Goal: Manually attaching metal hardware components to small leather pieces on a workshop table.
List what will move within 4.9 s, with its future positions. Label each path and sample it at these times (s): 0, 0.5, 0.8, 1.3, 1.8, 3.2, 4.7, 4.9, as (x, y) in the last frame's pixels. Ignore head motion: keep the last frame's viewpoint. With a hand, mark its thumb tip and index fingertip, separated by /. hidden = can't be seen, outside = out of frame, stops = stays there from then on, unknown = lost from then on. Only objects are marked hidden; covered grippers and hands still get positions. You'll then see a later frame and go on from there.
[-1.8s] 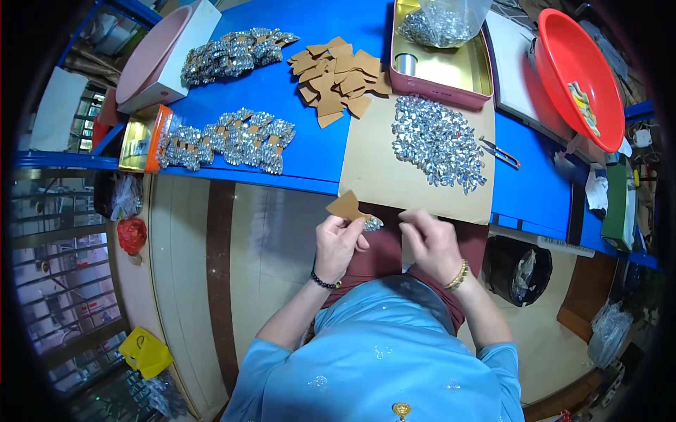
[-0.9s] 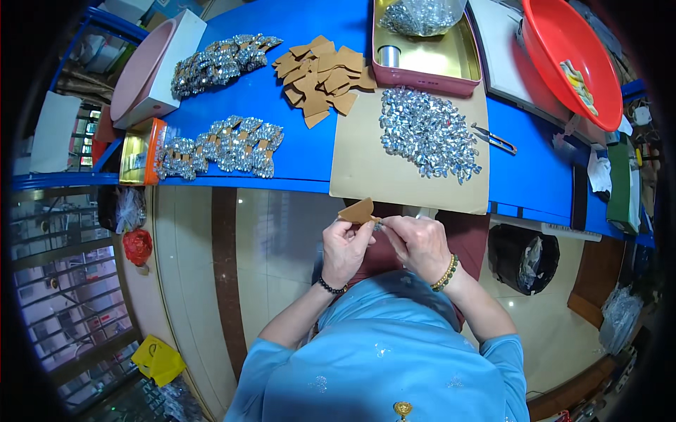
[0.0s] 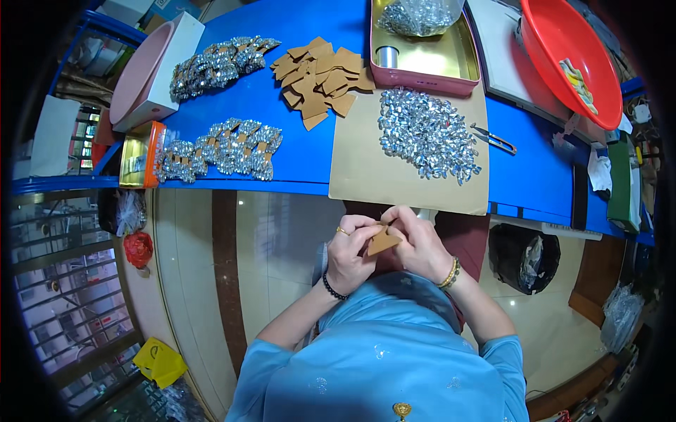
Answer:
tan bow-shaped leather piece with rhinestones: (381, 239) (376, 242) (355, 214) (347, 231) (251, 219) (363, 214) (411, 240) (419, 250)
sewing needle with thin thread: hidden (415, 223) (462, 216) (465, 214) hidden (406, 219) hidden hidden
left hand: (381, 240)/(377, 227) (379, 241)/(378, 231) (352, 228)/(351, 218) (343, 219)/(342, 213) (253, 189)/(239, 200) (344, 222)/(351, 224) (416, 255)/(420, 247) (413, 259)/(419, 247)
right hand: (388, 227)/(389, 225) (454, 203)/(450, 199) (582, 225)/(582, 226) (588, 247)/(586, 247) (600, 272)/(597, 278) (580, 284)/(575, 287) (428, 257)/(425, 262) (442, 247)/(442, 250)

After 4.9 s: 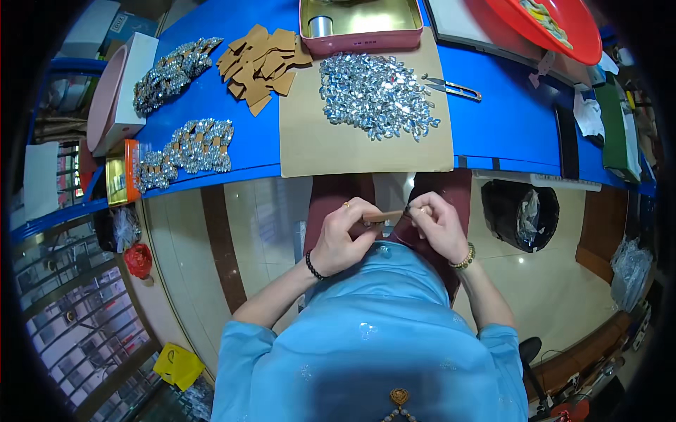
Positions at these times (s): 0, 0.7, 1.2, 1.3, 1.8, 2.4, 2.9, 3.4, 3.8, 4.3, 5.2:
tan bow-shaped leather piece with rhinestones: (381, 217) (375, 251) (376, 254) (376, 254) (380, 242) (385, 228) (377, 216) (345, 193) (306, 176) (351, 187) (356, 192)
left hand: (376, 227)/(380, 214) (374, 246)/(376, 233) (373, 245)/(377, 237) (372, 245)/(377, 237) (373, 247)/(381, 237) (378, 241)/(383, 244) (380, 228)/(378, 230) (333, 203)/(331, 191) (314, 189)/(309, 181) (360, 201)/(357, 193) (362, 205)/(356, 200)
right hand: (410, 211)/(411, 214) (404, 245)/(393, 237) (407, 249)/(404, 243) (408, 249)/(404, 243) (406, 246)/(400, 242) (396, 246)/(392, 243) (398, 230)/(397, 220) (470, 212)/(467, 216) (499, 231)/(499, 231) (376, 207)/(378, 204) (381, 210)/(381, 208)

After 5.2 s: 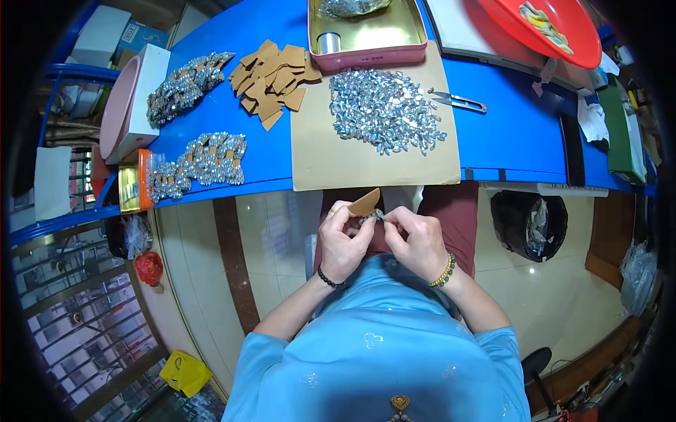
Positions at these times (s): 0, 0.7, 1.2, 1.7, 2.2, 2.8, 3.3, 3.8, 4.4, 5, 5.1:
tan bow-shaped leather piece with rhinestones: (367, 206) (382, 216) (370, 209) (383, 224) (392, 258) (344, 215) (385, 249) (384, 269) (386, 270) (394, 257) (395, 258)
sewing needle with thin thread: hidden hidden hidden hidden hidden (411, 241) (406, 245) (394, 254) (393, 254) hidden hidden
left hand: (372, 218)/(366, 213) (372, 222)/(371, 215) (373, 222)/(368, 216) (374, 231)/(377, 222) (384, 255)/(393, 246) (347, 237)/(343, 238) (367, 249)/(375, 242) (377, 257)/(379, 253) (376, 259)/(379, 254) (382, 267)/(384, 267) (383, 268)/(385, 269)
right hand: (390, 223)/(390, 222) (386, 221)/(386, 221) (389, 222)/(391, 221) (390, 218)/(392, 218) (392, 215)/(395, 222) (553, 249)/(551, 250) (409, 235)/(411, 235) (402, 265)/(399, 257) (403, 264)/(398, 255) (403, 268)/(397, 264) (403, 269)/(397, 268)

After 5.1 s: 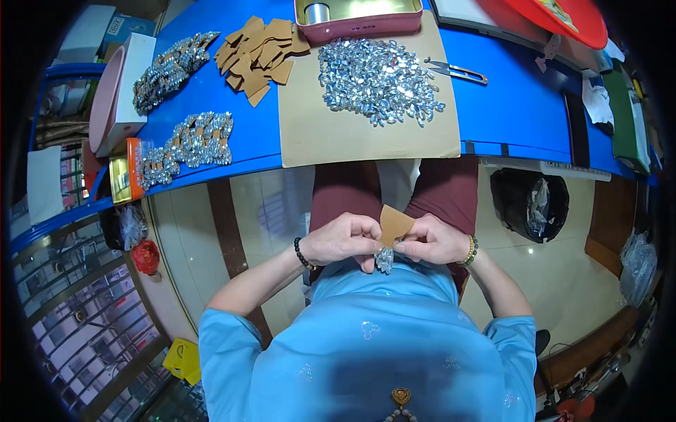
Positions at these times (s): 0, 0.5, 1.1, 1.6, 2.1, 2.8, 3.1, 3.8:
tan bow-shaped leather piece with rhinestones: (391, 235) (393, 231) (389, 204) (375, 192) (378, 190) (342, 168) (355, 174) (374, 180)
left hand: (378, 247)/(381, 247) (377, 239)/(385, 242) (383, 217)/(386, 219) (373, 208)/(373, 208) (373, 207)/(368, 201) (347, 187)/(343, 184) (364, 193)/(361, 185) (367, 194)/(365, 186)
right hand: (400, 248)/(393, 246) (398, 246)/(392, 248) (411, 215)/(407, 199) (400, 233)/(400, 223) (398, 233)/(401, 227) (427, 196)/(428, 199) (381, 200)/(379, 196) (384, 195)/(385, 194)

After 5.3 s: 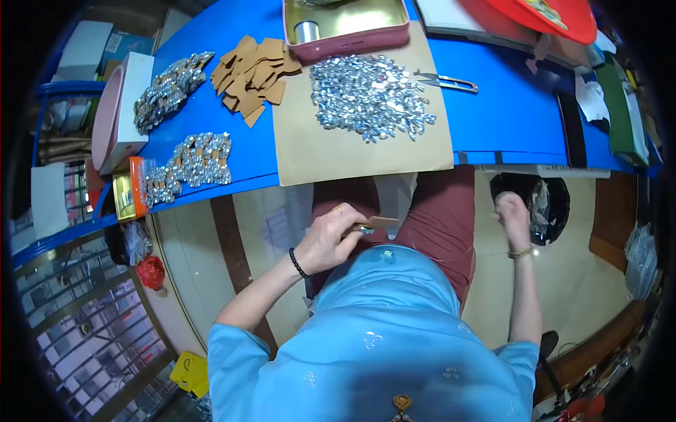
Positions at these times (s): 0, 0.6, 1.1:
tan bow-shaped leather piece with rhinestones: (377, 224) (390, 257) (388, 257)
left hand: (357, 230)/(359, 223) (372, 250)/(375, 248) (368, 252)/(372, 248)
right hand: (501, 204)/(500, 205) (399, 253)/(401, 248) (397, 253)/(402, 249)

